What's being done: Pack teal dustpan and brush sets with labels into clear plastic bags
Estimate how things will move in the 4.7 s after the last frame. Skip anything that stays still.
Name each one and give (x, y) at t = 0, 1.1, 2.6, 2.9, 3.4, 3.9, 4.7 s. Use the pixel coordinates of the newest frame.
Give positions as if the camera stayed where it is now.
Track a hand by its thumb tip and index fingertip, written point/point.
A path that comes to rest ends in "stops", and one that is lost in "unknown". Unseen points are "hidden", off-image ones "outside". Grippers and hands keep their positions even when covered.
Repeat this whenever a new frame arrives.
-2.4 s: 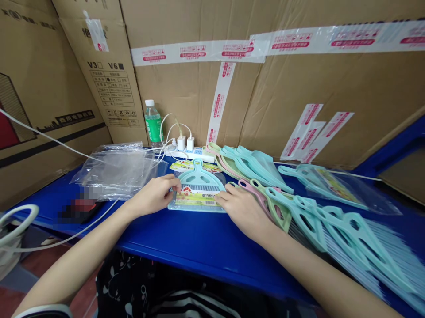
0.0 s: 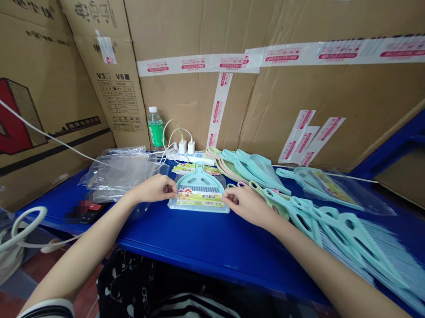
bagged teal dustpan and brush set with label: (199, 190) (199, 191) (203, 193) (207, 188) (207, 186) (207, 184) (210, 192)
left hand: (178, 196)/(174, 200) (174, 196)/(174, 197) (176, 197)/(174, 196) (189, 187)/(185, 174) (196, 189)/(185, 163) (199, 192)/(189, 164) (187, 201)/(201, 177)
right hand: (222, 197)/(232, 208) (224, 199)/(221, 194) (216, 204)/(217, 174) (218, 198)/(223, 163) (210, 196)/(228, 161) (211, 195)/(230, 161) (235, 207)/(216, 172)

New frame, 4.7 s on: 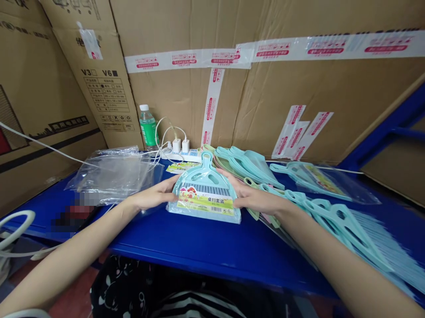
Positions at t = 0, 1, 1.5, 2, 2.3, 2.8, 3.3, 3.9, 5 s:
left hand: (181, 201)/(195, 176) (180, 209)/(194, 195) (187, 217)/(194, 205) (191, 213)/(191, 217) (192, 214)/(191, 220) (195, 208)/(193, 214) (198, 209)/(195, 217) (201, 213)/(195, 232) (188, 179)/(187, 191)
right hand: (230, 205)/(210, 170) (233, 197)/(213, 168) (233, 194)/(218, 160) (234, 190)/(215, 162) (238, 191)/(212, 170) (213, 196)/(214, 195) (186, 237)/(197, 200) (204, 221)/(194, 200) (226, 224)/(197, 203)

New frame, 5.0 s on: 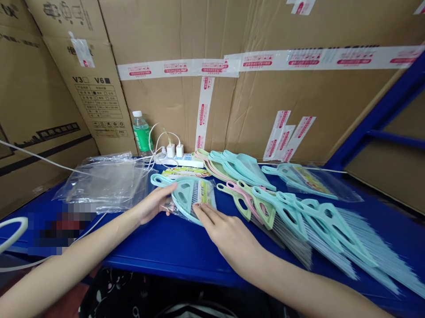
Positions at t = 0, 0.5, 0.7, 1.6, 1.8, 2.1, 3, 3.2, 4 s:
bagged teal dustpan and brush set with label: (193, 197) (193, 196) (193, 195) (194, 193) (195, 193) (193, 193) (195, 189) (195, 187) (193, 178)
left hand: (182, 185)/(181, 197) (184, 192)/(185, 191) (184, 190)/(182, 198) (183, 190)/(177, 201) (184, 190)/(179, 202) (184, 190)/(180, 197) (184, 187)/(176, 203) (183, 187)/(177, 203) (172, 181)/(180, 189)
right hand: (220, 229)/(192, 209) (209, 226)/(191, 209) (216, 220)/(194, 206) (219, 218)/(193, 203) (219, 223)/(193, 203) (215, 221)/(191, 204) (223, 208)/(197, 198) (225, 205)/(199, 196) (235, 195)/(206, 186)

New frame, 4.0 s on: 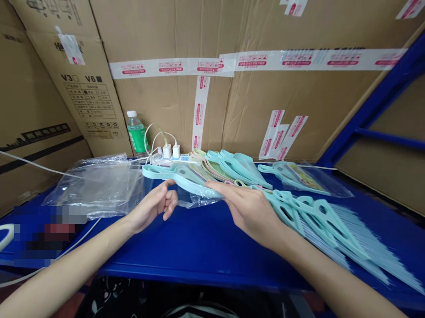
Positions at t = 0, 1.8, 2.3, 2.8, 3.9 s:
bagged teal dustpan and brush set with label: (193, 180) hidden hidden (308, 174) (308, 174)
teal hand brush: (331, 224) (331, 224) (331, 224) (331, 224) (294, 208)
left hand: (170, 183)/(179, 191) (192, 207)/(196, 213) (194, 210)/(196, 215) (196, 211)/(197, 214) (196, 216)/(197, 218)

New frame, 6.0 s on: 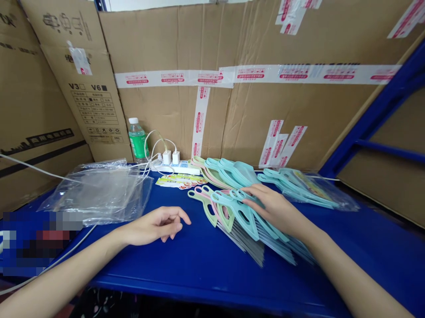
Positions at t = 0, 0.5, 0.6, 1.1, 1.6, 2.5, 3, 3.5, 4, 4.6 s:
teal dustpan: (242, 174) (242, 174) (242, 174) (242, 174) (242, 174) (242, 174) (242, 174) (245, 175) (247, 174) (190, 191)
teal hand brush: (275, 217) (275, 218) (276, 218) (278, 219) (279, 219) (289, 221) (301, 224) (304, 221) (305, 220) (294, 224)
left hand: (188, 226)/(190, 228) (188, 231)/(190, 233) (188, 231)/(190, 234) (186, 235)/(189, 237) (189, 221)/(201, 207) (203, 215)/(209, 210) (206, 215)/(217, 213) (230, 176)/(236, 176) (249, 176)/(247, 181) (164, 205)/(173, 208)
right hand: (242, 198)/(236, 196) (243, 199)/(235, 195) (242, 198)/(234, 194) (242, 200)/(232, 194) (243, 201)/(232, 194) (250, 200)/(239, 192) (260, 201)/(249, 193) (257, 199)/(255, 198) (260, 199)/(257, 197) (254, 194)/(246, 192)

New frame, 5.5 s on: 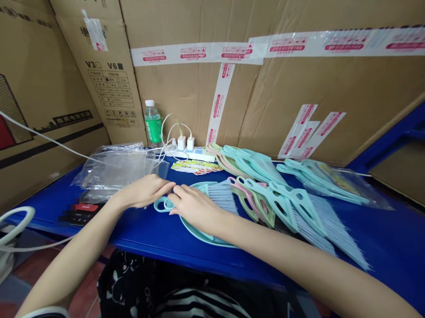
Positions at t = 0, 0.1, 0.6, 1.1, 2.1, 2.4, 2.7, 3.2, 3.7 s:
teal dustpan: (206, 215) (205, 214) (206, 214) (209, 214) (221, 228) (223, 226) (223, 222) (221, 221) (205, 217)
teal hand brush: (205, 208) (204, 209) (205, 214) (204, 211) (212, 224) (214, 221) (214, 219) (213, 218) (198, 214)
left hand: (176, 184)/(162, 198) (177, 187)/(160, 202) (181, 201)/(171, 211) (183, 204)/(180, 207) (198, 202)/(199, 207) (203, 202)/(201, 203) (202, 202)/(201, 203) (202, 204)/(201, 204) (188, 199)/(184, 202)
right hand: (167, 214)/(172, 202) (165, 215)/(170, 204) (213, 201)/(208, 191) (240, 187)/(231, 191) (205, 237)/(195, 200) (207, 234)/(198, 198) (206, 230)/(198, 196) stops

